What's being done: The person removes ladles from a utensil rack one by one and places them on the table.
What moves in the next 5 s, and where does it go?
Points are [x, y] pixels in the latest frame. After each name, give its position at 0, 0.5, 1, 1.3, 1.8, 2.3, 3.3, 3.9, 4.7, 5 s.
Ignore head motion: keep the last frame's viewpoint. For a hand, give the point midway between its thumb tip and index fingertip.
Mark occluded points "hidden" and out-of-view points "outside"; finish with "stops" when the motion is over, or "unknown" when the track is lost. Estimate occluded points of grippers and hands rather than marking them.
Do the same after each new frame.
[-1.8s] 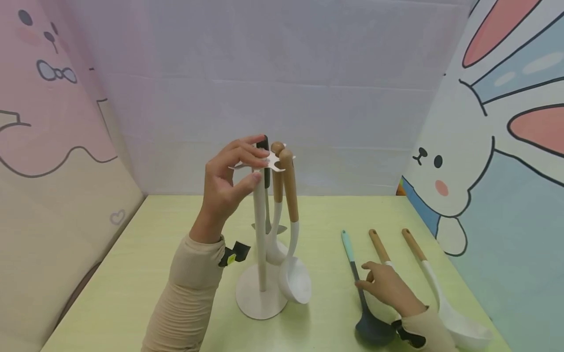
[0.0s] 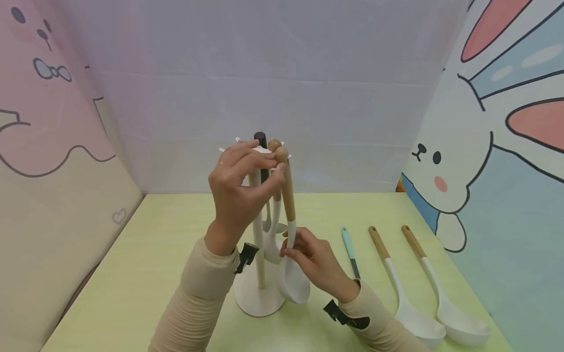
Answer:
white ladle with wooden handle: [292, 231] [291, 230] [289, 230] [291, 230] [297, 231] [308, 231] [328, 238] [328, 250] [323, 261] [321, 265]
left hand: [274, 165] [271, 166] [266, 168] [264, 168] [259, 169] [256, 169] [249, 169] [246, 170] stops
right hand: [283, 245] [282, 242] [282, 241] [284, 242] [289, 244] [300, 244] [318, 244] [321, 250] [318, 261] [316, 264]

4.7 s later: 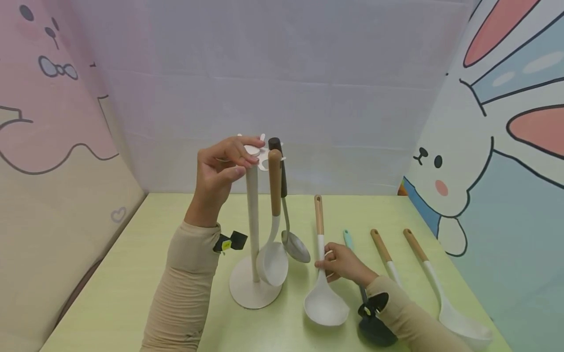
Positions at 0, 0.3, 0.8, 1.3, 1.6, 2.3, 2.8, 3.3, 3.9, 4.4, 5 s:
white ladle with wooden handle: [322, 262] [320, 266] [320, 272] [320, 274] stops
white rotating utensil rack: [254, 222] [253, 222] [253, 222] [254, 222] [255, 221] [256, 221] [255, 221] [255, 221] [255, 221] [253, 200] [254, 201]
left hand: [245, 170] [244, 170] [244, 170] [244, 169] [242, 167] [242, 166] [235, 158] [240, 186] [269, 204] [273, 209] [275, 211]
right hand: [317, 262] [315, 265] [315, 269] [315, 272] [317, 275] [319, 273] [324, 231] [308, 176] [272, 137] [260, 132] [265, 140]

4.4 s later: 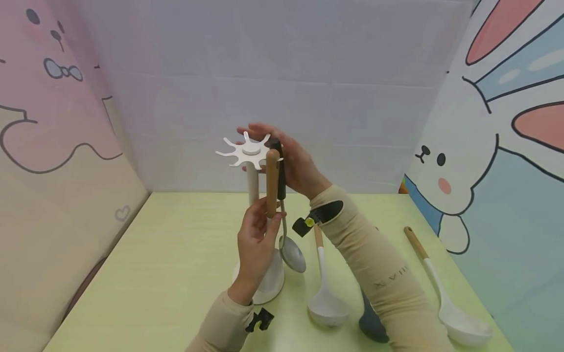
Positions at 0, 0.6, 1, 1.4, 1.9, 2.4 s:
white ladle with wooden handle: [271, 221] [271, 220] [280, 221] [280, 220] [284, 219] hidden
left hand: [274, 208] [276, 209] [280, 210] [281, 207] [286, 207] unknown
right hand: [260, 131] [265, 138] [272, 140] stops

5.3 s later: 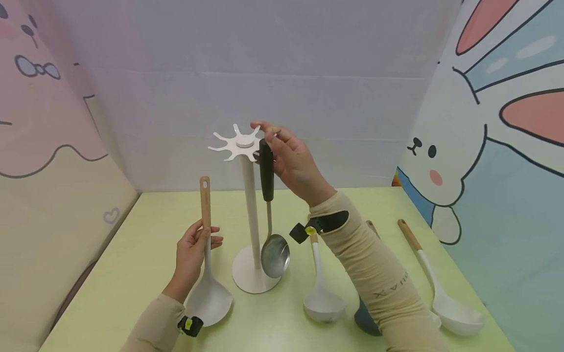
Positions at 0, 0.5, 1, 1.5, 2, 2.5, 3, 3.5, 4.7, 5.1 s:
white ladle with wooden handle: [207, 251] [210, 253] [215, 256] [215, 257] [216, 261] [215, 262] stops
white rotating utensil rack: [252, 212] [254, 212] [260, 212] [258, 213] [259, 212] [260, 212] [259, 212] [259, 212] [256, 190] [256, 192]
left hand: [208, 223] [213, 224] [216, 226] [218, 228] [219, 236] [218, 239] [215, 239] [215, 210] [272, 201] [273, 206]
right hand: [266, 140] [267, 142] [272, 140] [271, 142] [270, 143] [268, 143] [267, 145] [266, 145] [272, 132] [275, 134]

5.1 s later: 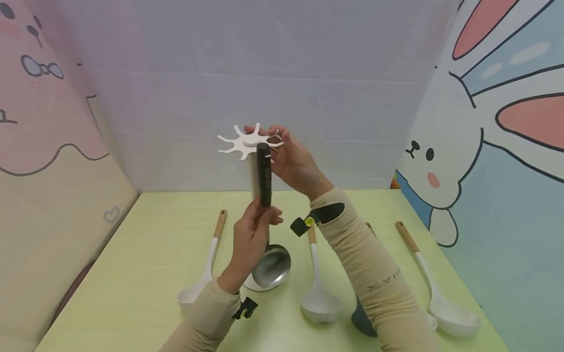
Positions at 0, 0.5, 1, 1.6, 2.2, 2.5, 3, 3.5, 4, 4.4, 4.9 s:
steel ladle with black handle: [266, 215] [265, 218] [261, 220] [260, 223] [255, 228] [240, 226] [194, 209] [163, 203] [152, 213] [150, 223] [149, 238]
white rotating utensil rack: [255, 191] [254, 181] [253, 160] [249, 159] [263, 206] stops
left hand: [272, 206] [270, 207] [267, 208] [267, 211] [262, 215] [247, 215] [201, 197] [167, 185] [158, 188] [156, 195] [156, 210]

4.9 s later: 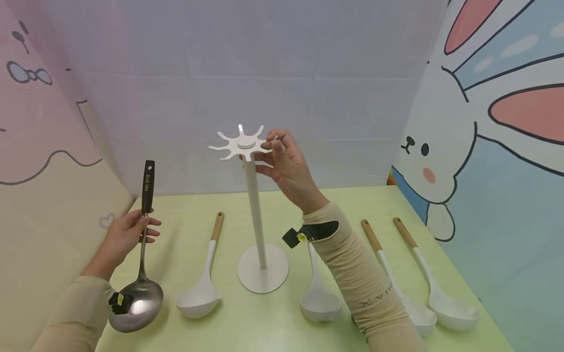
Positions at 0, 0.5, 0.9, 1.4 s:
steel ladle with black handle: [144, 243] [147, 253] [149, 257] hidden
left hand: [150, 214] [155, 225] [157, 229] unknown

